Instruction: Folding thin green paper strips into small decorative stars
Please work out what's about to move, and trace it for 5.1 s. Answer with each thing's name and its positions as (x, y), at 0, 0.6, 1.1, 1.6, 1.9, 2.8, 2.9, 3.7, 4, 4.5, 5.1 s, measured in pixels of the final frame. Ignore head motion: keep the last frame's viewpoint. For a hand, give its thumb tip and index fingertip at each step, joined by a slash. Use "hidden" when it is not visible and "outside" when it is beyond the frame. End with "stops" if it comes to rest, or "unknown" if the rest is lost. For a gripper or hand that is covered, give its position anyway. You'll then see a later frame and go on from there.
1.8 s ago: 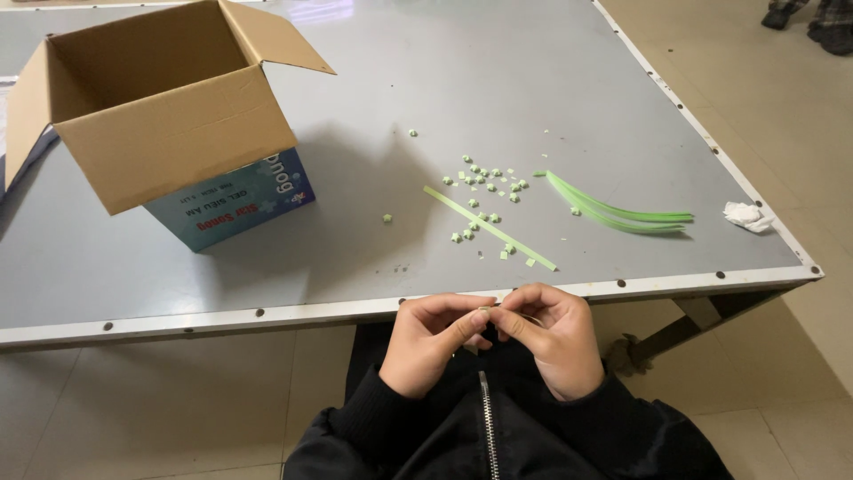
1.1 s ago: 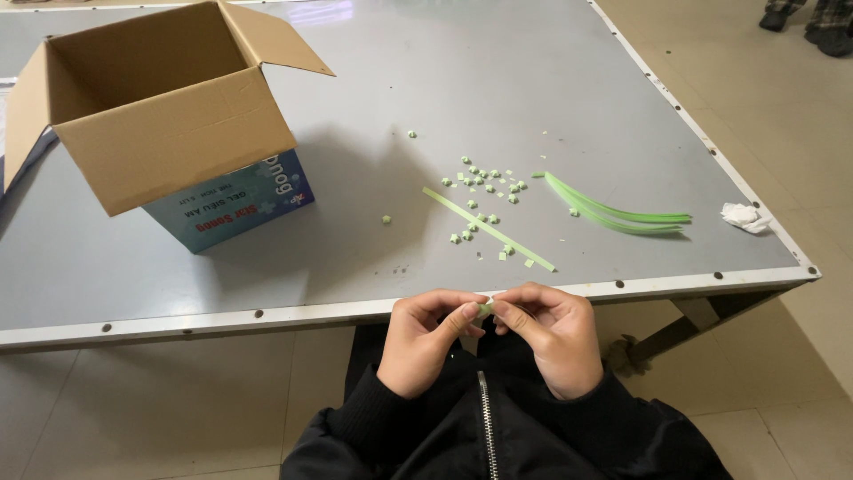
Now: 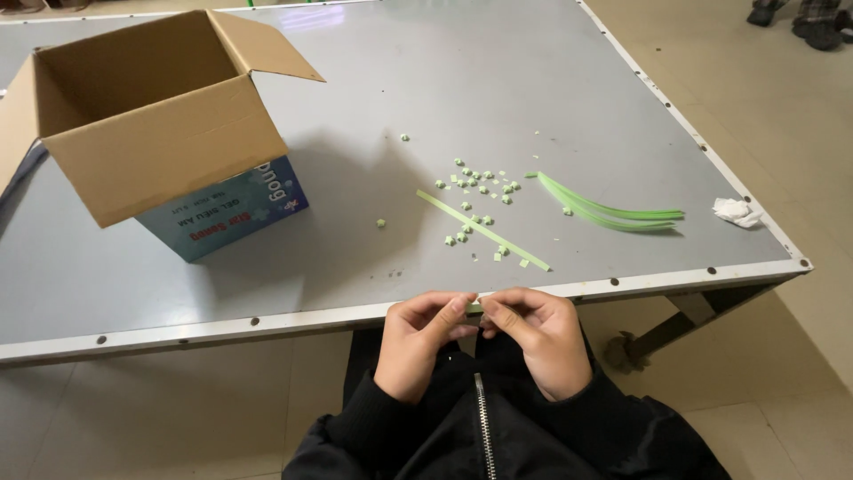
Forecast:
right hand: (486, 304)/(480, 305) (481, 303)/(476, 305) (480, 307)/(485, 311) (487, 302)/(484, 302) (485, 301)/(482, 301) (476, 309)/(480, 316) (478, 306)/(475, 308) (479, 307)/(487, 313) (484, 295)/(486, 315) (480, 319)/(485, 324) (476, 298)/(468, 298)

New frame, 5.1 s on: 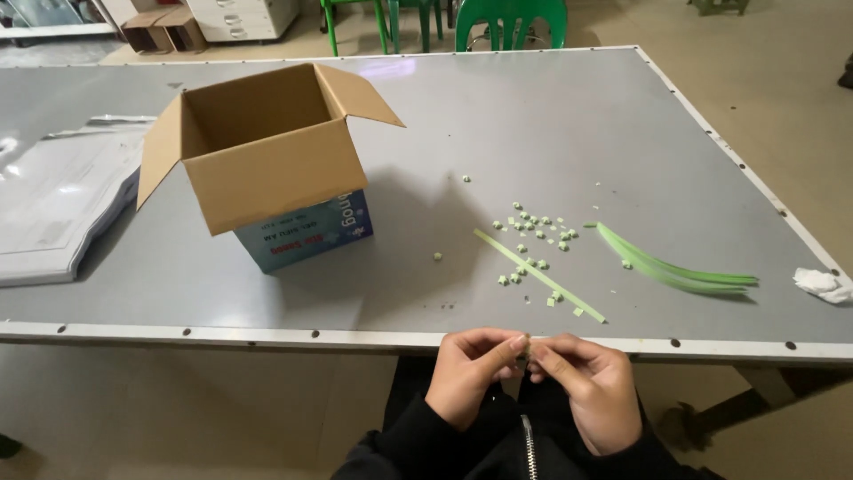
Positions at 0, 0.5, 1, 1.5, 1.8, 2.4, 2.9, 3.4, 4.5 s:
small green folded paper star: (525, 352) (528, 347) (534, 359) (533, 349) (533, 352) (532, 355) (539, 361) stops
left hand: (523, 340)/(527, 342) (519, 340)/(528, 341) (531, 355)/(541, 348) (529, 353)/(533, 341) (528, 351)/(530, 341) (527, 352)/(521, 321) (528, 358)/(532, 339) (523, 359)/(523, 360) (522, 362)/(528, 373)
right hand: (535, 350)/(526, 349) (539, 352)/(534, 349) (535, 354)/(544, 357) (539, 350)/(538, 353) (538, 349)/(537, 361) (526, 367)/(525, 345) (531, 369)/(538, 355) (528, 373)/(535, 359) (532, 376)/(539, 364)

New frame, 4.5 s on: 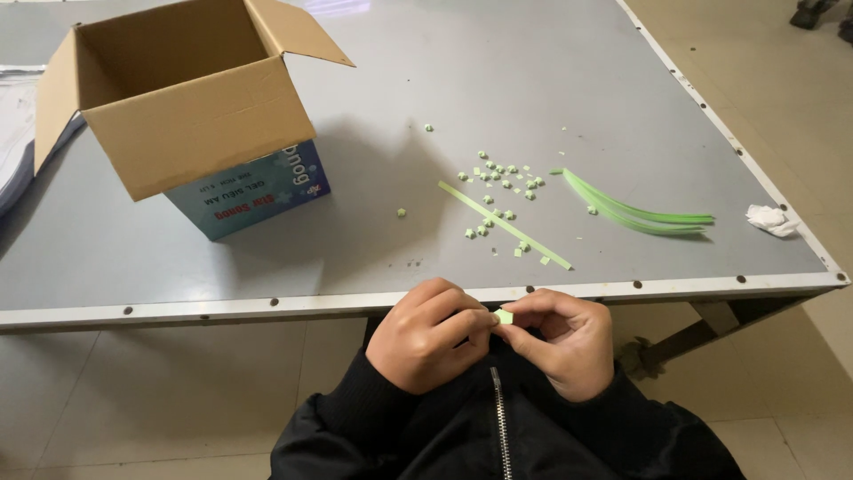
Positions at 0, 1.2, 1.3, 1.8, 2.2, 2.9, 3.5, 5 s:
small green folded paper star: (503, 317) (505, 330) (505, 331) (504, 331) (504, 326) (507, 319) (502, 329) (491, 333)
left hand: (485, 313)/(491, 324) (493, 328)/(492, 328) (494, 329)/(493, 329) (491, 327)/(494, 328) (493, 319)/(493, 318) (497, 313)/(495, 313) (491, 321)/(482, 309) (506, 340)/(505, 328)
right hand: (496, 325)/(503, 314) (498, 346)/(507, 327) (496, 345)/(504, 325) (495, 344)/(503, 323) (495, 334)/(505, 316) (495, 326)/(512, 315) (492, 334)/(504, 321) (506, 328)/(506, 337)

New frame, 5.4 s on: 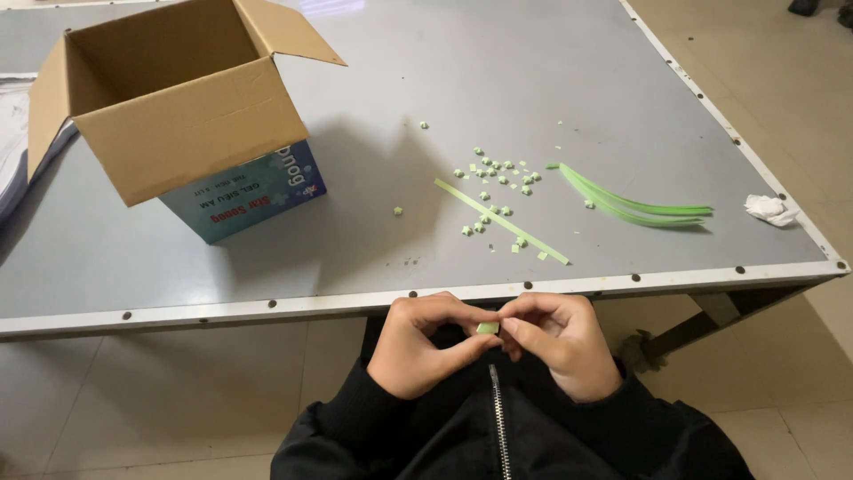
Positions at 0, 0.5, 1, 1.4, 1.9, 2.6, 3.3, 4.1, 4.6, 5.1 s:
small green folded paper star: (488, 328) (486, 331) (491, 338) (495, 321) (497, 323) (467, 291) (486, 310) (498, 320) stops
left hand: (499, 340)/(498, 318) (500, 341)/(499, 317) (508, 337)/(501, 327) (495, 326)/(497, 317) (493, 325)/(491, 330) (462, 293)/(467, 292) (473, 310)/(482, 316) (480, 316)/(486, 323) (476, 313)/(480, 320) (474, 310)/(479, 321)
right hand: (504, 323)/(497, 323) (497, 328)/(494, 339) (502, 333)/(501, 342) (510, 319)/(504, 330) (504, 319)/(501, 330) (532, 265)/(529, 233) (478, 314)/(486, 305) (495, 327)/(495, 314) stops

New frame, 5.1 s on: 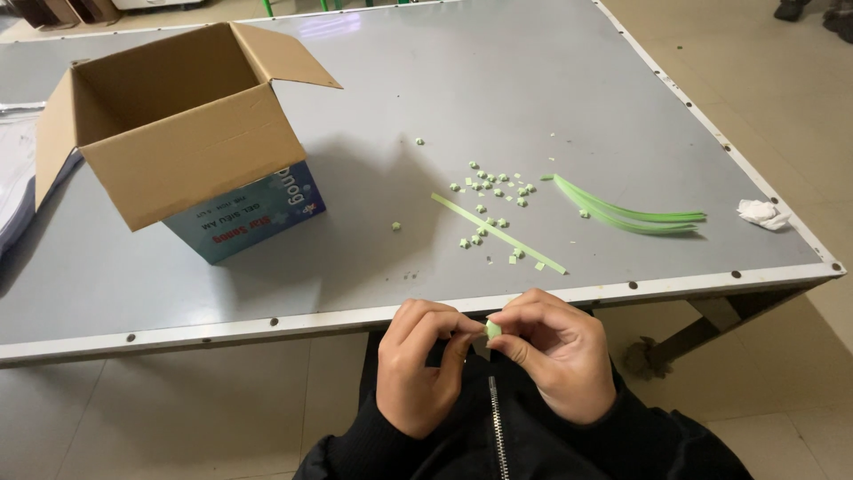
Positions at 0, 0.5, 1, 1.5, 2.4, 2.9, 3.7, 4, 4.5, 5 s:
small green folded paper star: (493, 329) (491, 332) (503, 344) (502, 345) (506, 354) (502, 352) stops
left hand: (470, 322)/(474, 332) (469, 322)/(472, 335) (475, 332)/(480, 342) (485, 335)/(485, 345) (487, 343)/(484, 347) (491, 345)/(486, 348) (485, 344)/(484, 346) (492, 349)/(490, 353) (491, 350)/(486, 355) (489, 341)/(485, 349)
right hand: (487, 337)/(490, 323) (486, 338)/(489, 325) (499, 357)/(499, 337) (496, 358)/(497, 337) (503, 368)/(500, 344) (493, 365)/(497, 350) stops

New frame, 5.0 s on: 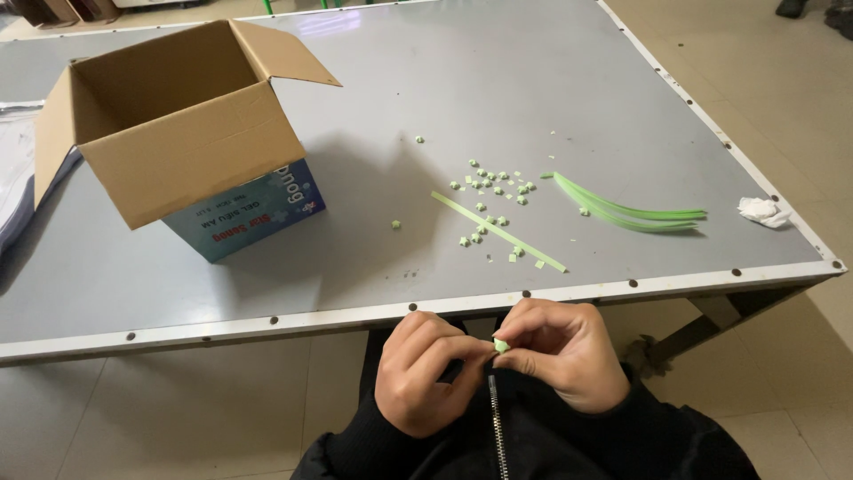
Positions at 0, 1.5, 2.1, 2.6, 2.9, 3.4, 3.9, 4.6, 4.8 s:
small green folded paper star: (501, 345) (457, 253) stops
single light green paper strip: (498, 232) (474, 240) (426, 281) (429, 263) (427, 259) (442, 268) (444, 275) (497, 290) (493, 295)
left hand: (488, 339)/(484, 348) (491, 269)/(511, 263) (469, 268)/(474, 282) (457, 265)/(464, 284) (459, 271)/(462, 280) (472, 278)/(471, 286) (474, 278)/(480, 286) (483, 296)/(471, 327) (482, 302)/(470, 328)
right hand: (494, 362)/(497, 343) (523, 291)/(518, 286) (487, 312)/(482, 286) (496, 300)/(493, 298) (497, 298)/(491, 285) (505, 293)/(504, 292) (523, 282)/(520, 284) (495, 307)/(495, 310) (496, 310)/(491, 306)

